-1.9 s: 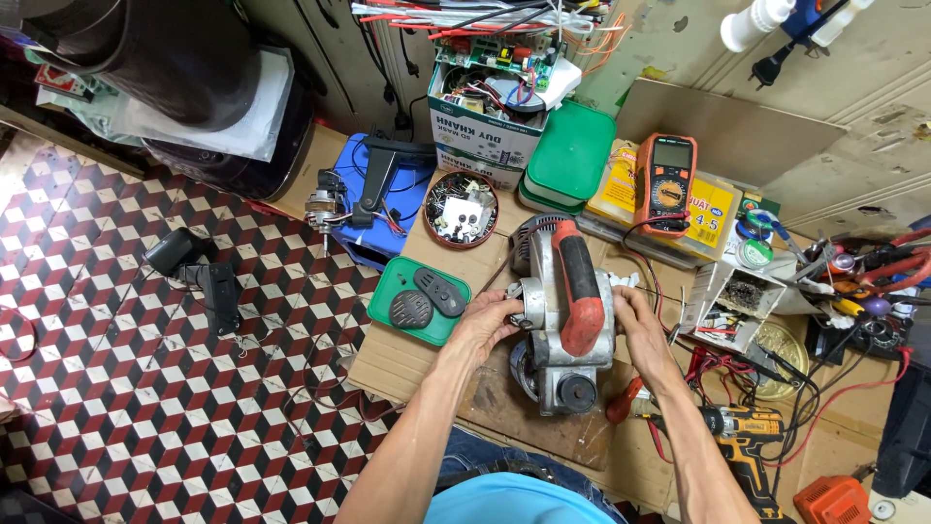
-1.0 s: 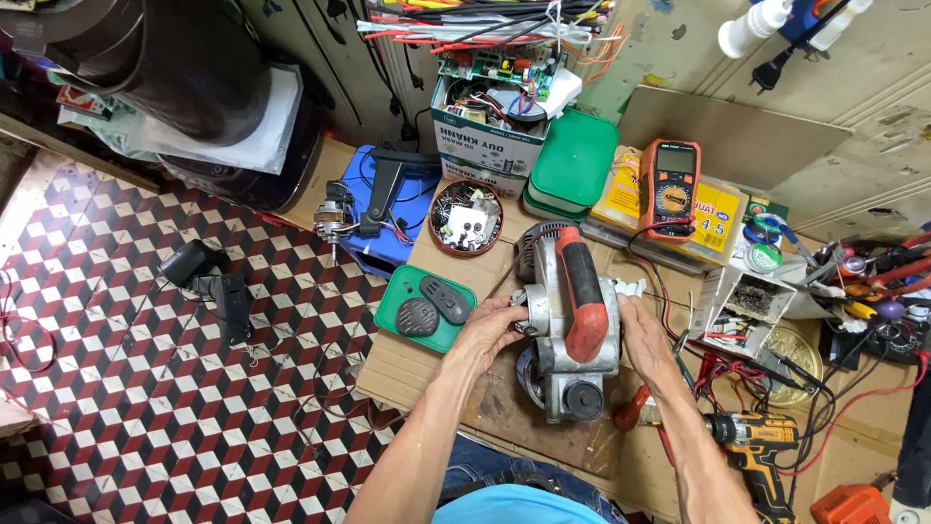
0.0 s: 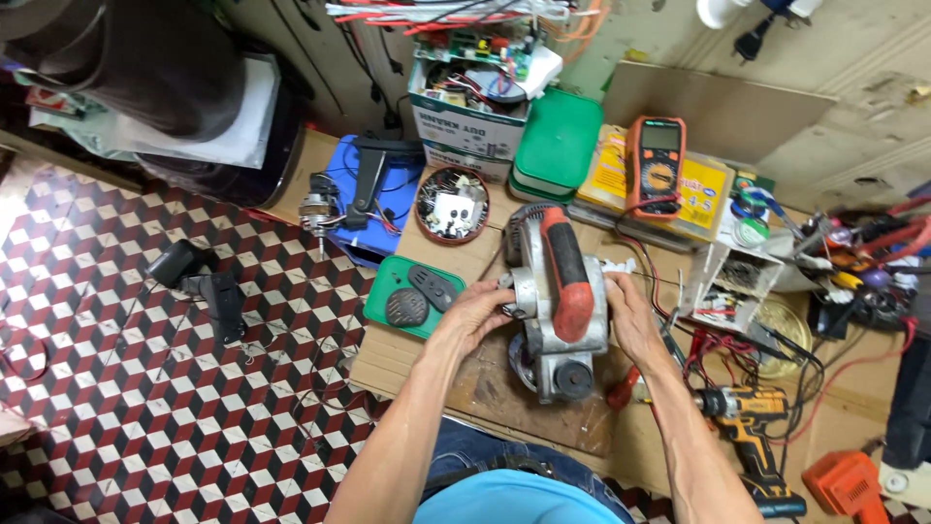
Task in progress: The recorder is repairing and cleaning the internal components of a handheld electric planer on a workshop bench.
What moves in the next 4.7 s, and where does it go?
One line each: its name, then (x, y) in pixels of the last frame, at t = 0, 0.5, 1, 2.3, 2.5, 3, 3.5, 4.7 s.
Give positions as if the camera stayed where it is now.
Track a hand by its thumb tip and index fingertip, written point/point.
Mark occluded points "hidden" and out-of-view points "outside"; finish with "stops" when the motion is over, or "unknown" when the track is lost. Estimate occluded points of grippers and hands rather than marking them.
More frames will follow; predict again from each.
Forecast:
silver electric planer with red and black handle: (560, 301) (562, 301) (557, 295) (558, 296) (557, 296) (558, 295) (560, 293) (570, 283)
left hand: (515, 295)/(520, 286) (519, 295)/(523, 288) (516, 287)/(518, 282) (514, 288)/(517, 277) (513, 288)/(517, 280) (514, 287)/(517, 278) (517, 284)/(521, 275) (511, 276)/(510, 267)
right hand: (610, 283)/(600, 281) (612, 282)/(600, 286) (611, 274)/(601, 277) (608, 271)/(597, 275) (608, 267)/(606, 289) (609, 275)/(600, 274) (613, 274)/(604, 270) (640, 288)/(609, 287)

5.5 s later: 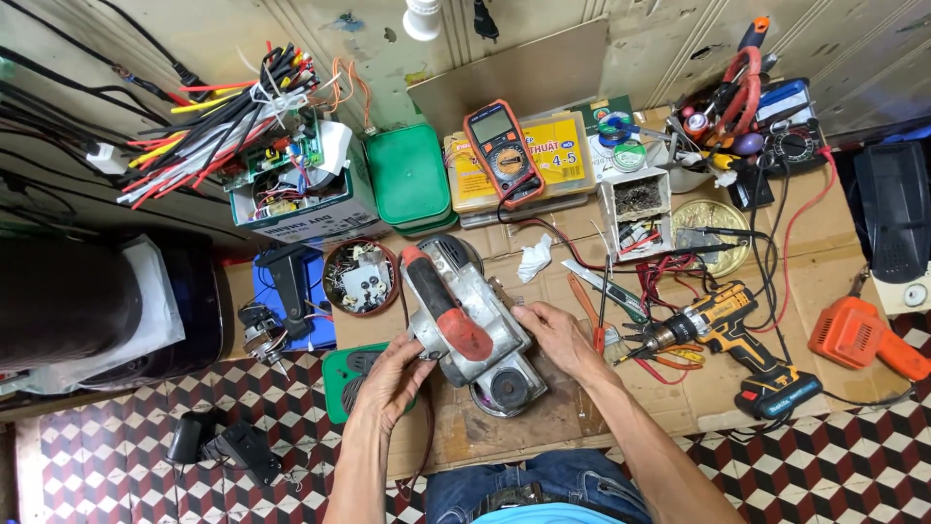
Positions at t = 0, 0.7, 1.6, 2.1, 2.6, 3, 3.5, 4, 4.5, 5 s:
small wad of white tissue: hidden hidden (421, 337) (396, 351) (391, 348) (387, 345) (342, 426) (382, 426) (426, 439) (499, 439)
left hand: (419, 341)/(424, 330) (420, 341)/(423, 329) (429, 343)/(415, 331) (397, 365)/(396, 354) (411, 348)/(406, 340) (385, 356)/(381, 350) (338, 434)/(350, 430) (379, 432)/(390, 430) (412, 447)/(433, 440) (479, 453)/(497, 440)
right hand: (517, 311)/(517, 318) (514, 305)/(528, 326) (577, 330)/(569, 334) (590, 364)/(596, 361) (581, 383)/(591, 380) (571, 377)/(581, 372) (573, 379)/(582, 368) (549, 398)/(543, 390) (438, 448)/(429, 430) (504, 457)/(502, 426)

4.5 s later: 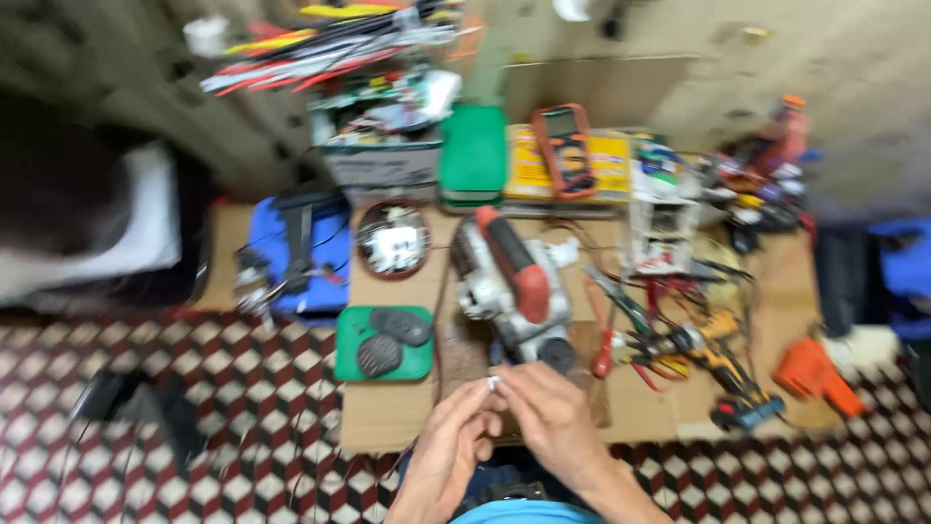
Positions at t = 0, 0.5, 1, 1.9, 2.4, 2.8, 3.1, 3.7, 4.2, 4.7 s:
crumpled white tissue: (561, 252) (561, 252) (561, 252) (550, 264) (552, 348) (426, 345) (440, 327) (462, 387) (455, 385) (438, 333)
small wad of white tissue: (493, 383) (569, 387) hidden hidden hidden hidden hidden hidden hidden hidden
left hand: (477, 390)/(493, 388) (555, 395)/(563, 391) (550, 371)/(540, 344) (485, 408)/(473, 393) (563, 359)/(561, 348) (420, 344)/(426, 338) (432, 331)/(432, 331) (438, 383)/(441, 377) (443, 390)/(450, 378) (424, 334)/(432, 328)
right hand: (508, 390)/(502, 373) (573, 403)/(570, 378) (738, 301)/(730, 332) (561, 286)/(554, 275) (590, 353)/(569, 359) (517, 413)/(507, 411) (538, 433)/(527, 431) (473, 395)/(476, 387) (471, 398)/(468, 394) (486, 406)/(479, 402)

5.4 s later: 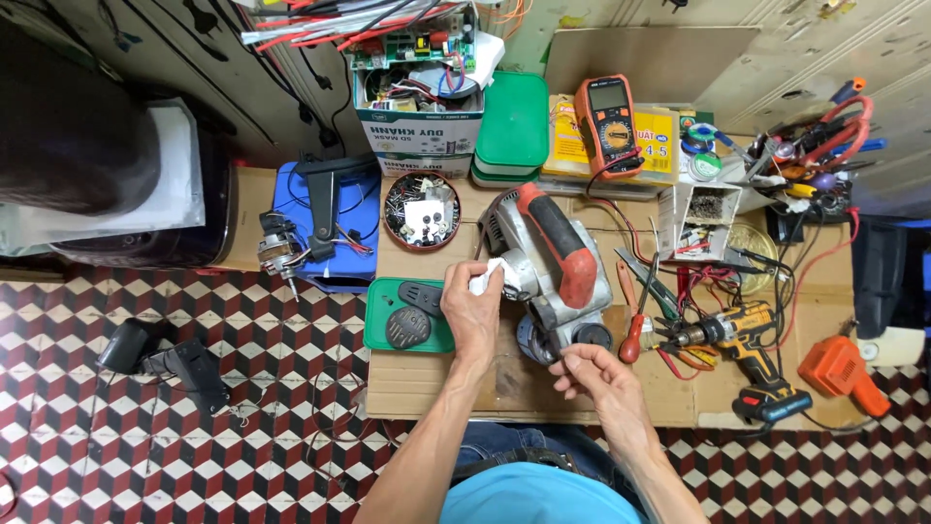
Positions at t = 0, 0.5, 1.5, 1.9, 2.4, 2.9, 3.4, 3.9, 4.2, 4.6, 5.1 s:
crumpled white tissue: (486, 277) (501, 288) (482, 286) (485, 285) (491, 278) stops
left hand: (498, 269)/(486, 272) (514, 284)/(503, 276) (500, 275)/(478, 267) stops
right hand: (574, 360)/(560, 356) (621, 342)/(605, 337) (593, 242)/(580, 236) (586, 233)/(585, 249) (583, 229)/(585, 245) (584, 232)/(591, 253) (586, 236)/(592, 255) (589, 240)/(584, 244) (584, 234)/(588, 253) stops

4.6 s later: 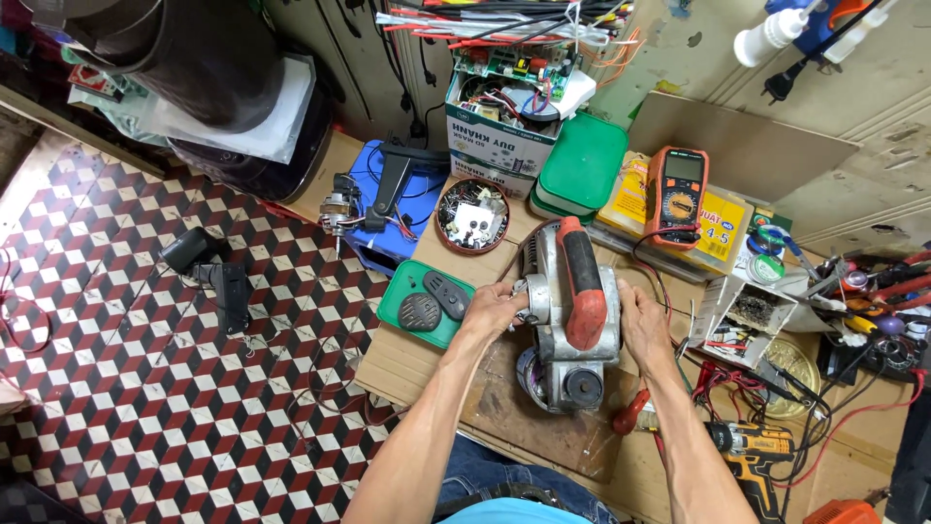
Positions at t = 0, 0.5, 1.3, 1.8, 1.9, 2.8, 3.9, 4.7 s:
crumpled white tissue: (519, 301) (520, 297) (523, 299) (522, 300) (521, 299) (523, 297) (513, 295) (495, 298)
left hand: (533, 294)/(525, 293) (531, 294)/(526, 290) (533, 295)/(527, 296) (534, 298)/(527, 298) (533, 298)/(528, 297) (533, 298)/(527, 297) (521, 297)/(501, 287) (487, 303)/(485, 302)
right hand: (622, 285)/(621, 306) (623, 285)/(620, 304) (624, 282)/(617, 292) (624, 289)/(618, 304) (623, 295)/(616, 296) (623, 290)/(617, 291) (640, 296)/(632, 298) (644, 375)/(635, 377)

